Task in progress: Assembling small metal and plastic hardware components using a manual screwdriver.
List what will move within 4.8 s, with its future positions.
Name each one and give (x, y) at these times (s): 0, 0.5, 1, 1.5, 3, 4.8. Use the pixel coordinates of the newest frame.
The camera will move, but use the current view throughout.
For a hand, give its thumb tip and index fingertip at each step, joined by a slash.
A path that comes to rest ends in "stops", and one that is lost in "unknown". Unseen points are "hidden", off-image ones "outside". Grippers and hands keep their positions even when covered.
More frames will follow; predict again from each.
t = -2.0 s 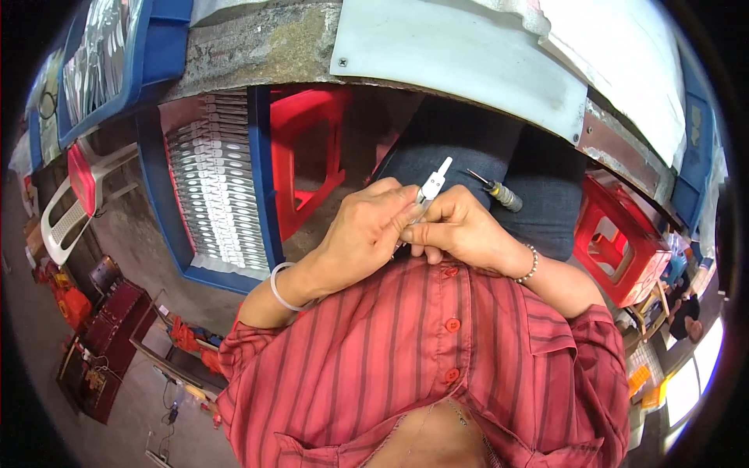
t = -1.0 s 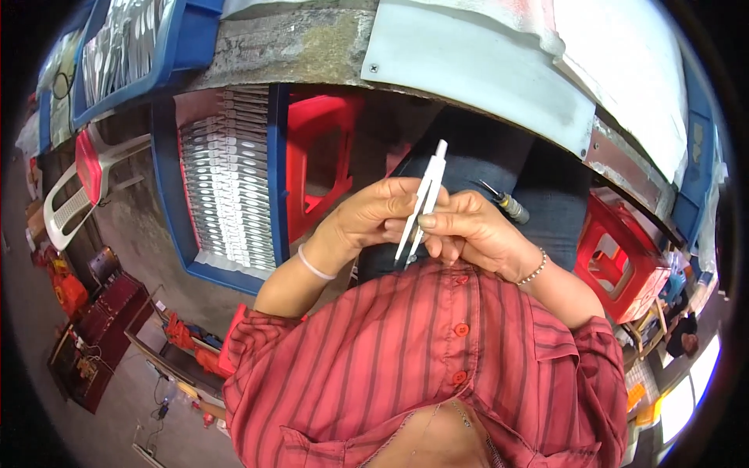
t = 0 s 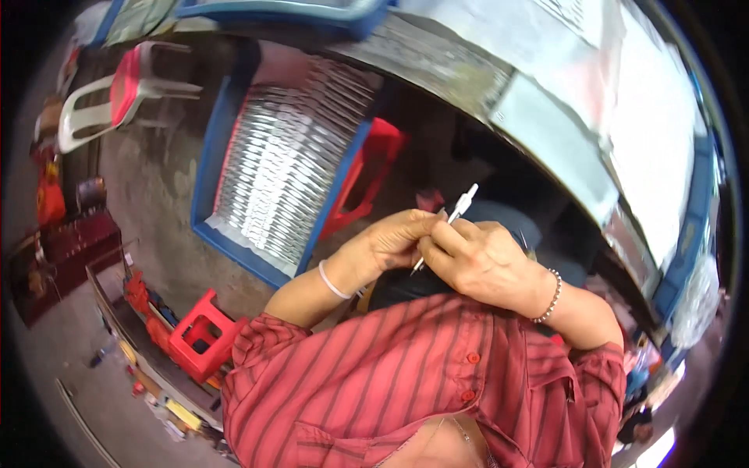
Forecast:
silver drawing compass with white head: (449, 221) (272, 88) (278, 86) (285, 83) hidden hidden
left hand: (437, 208)/(443, 230) (335, 208)/(322, 191) (341, 205)/(319, 184) (341, 205)/(323, 184) unknown
right hand: (442, 260)/(431, 240) (278, 91)/(274, 76) (274, 83)/(268, 79) (287, 81)/(285, 74) (546, 258)/(559, 239) (468, 262)/(472, 239)

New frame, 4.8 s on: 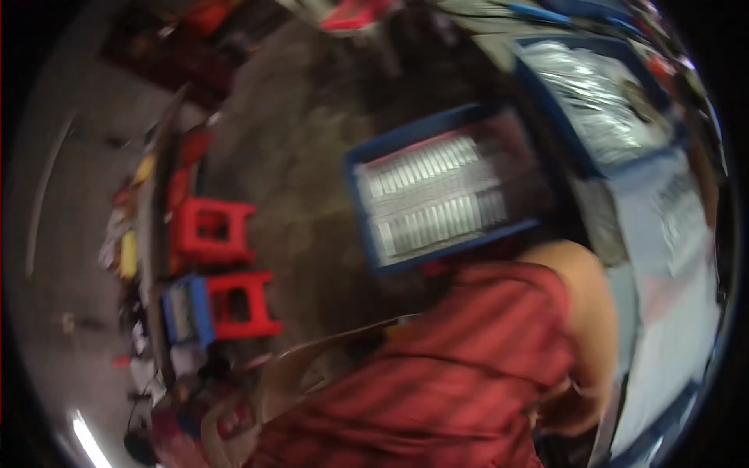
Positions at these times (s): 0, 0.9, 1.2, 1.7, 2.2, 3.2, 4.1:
small screwdriver with yellow and gray handle: hidden (535, 371) outside (535, 303) (525, 252) (528, 308) (532, 348)
left hand: (510, 384)/(507, 379) (509, 295)/(510, 281) (497, 293)/(499, 284) (512, 294)/(510, 296) (514, 260)/(531, 273) (493, 304)/(486, 297) (508, 360)/(530, 340)
right hand: (496, 345)/(511, 330) (532, 383)/(544, 367) outside (444, 394)/(444, 342) (525, 266)/(536, 257) (532, 323)/(539, 315) (534, 349)/(532, 346)

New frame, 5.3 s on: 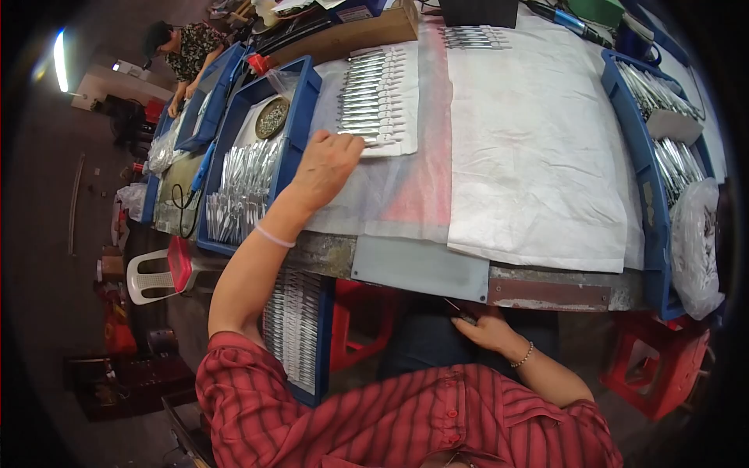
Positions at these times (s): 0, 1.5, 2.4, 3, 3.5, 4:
small screwdriver with yellow and gray handle: (465, 315) (457, 316) (464, 351) (466, 344) stops
silver drawing compass with white head: (366, 145) (424, 358) (435, 336) (438, 339) (442, 336) (443, 334)
left hand: (351, 156)/(358, 150) (426, 365)/(434, 362) (441, 337)/(449, 346) (444, 340)/(444, 346) (446, 336)/(441, 340) (446, 335)/(441, 338)
right hand: (457, 323)/(455, 304) (450, 318)/(443, 320) (471, 369)/(464, 343) (477, 349)/(473, 335) (466, 360)/(459, 344) (465, 356)/(454, 335)

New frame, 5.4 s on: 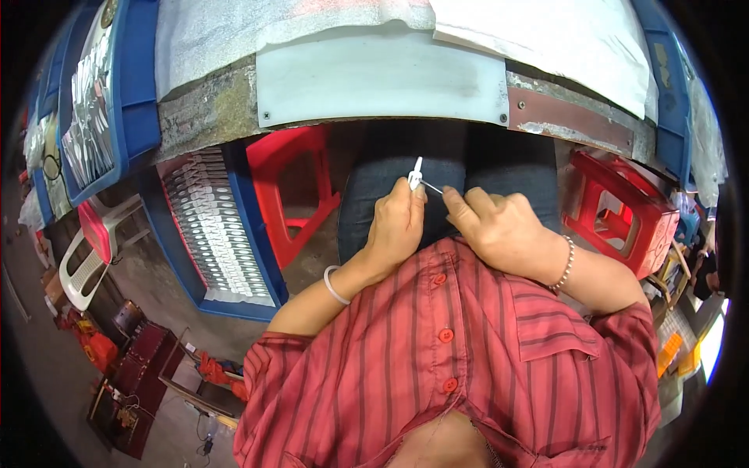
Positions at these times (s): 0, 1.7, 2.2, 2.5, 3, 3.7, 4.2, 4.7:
small screwdriver with yellow and gray handle: (451, 198) (453, 201) (458, 195) (454, 195) (451, 189) (454, 202) (453, 190) (444, 184)
right hand: (465, 216)/(458, 198) (466, 226)/(452, 192) (469, 209)/(456, 183) (452, 209)/(443, 178) (451, 202)/(436, 177) (475, 223)/(457, 193) (450, 202)/(445, 183) (456, 203)/(435, 174)

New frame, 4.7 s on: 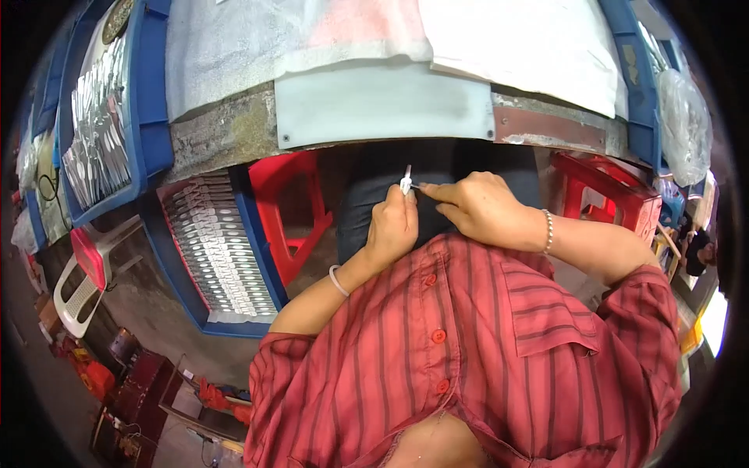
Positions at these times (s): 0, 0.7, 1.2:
small screwdriver with yellow and gray handle: (438, 194) (456, 194) (456, 194)
silver drawing compass with white head: (405, 193) (406, 209) (412, 200)
left hand: (411, 194)/(404, 200) (409, 210)/(415, 199) (411, 203)/(411, 193)
right hand: (449, 211)/(428, 187) (415, 238)/(408, 233) (407, 224)/(413, 236)

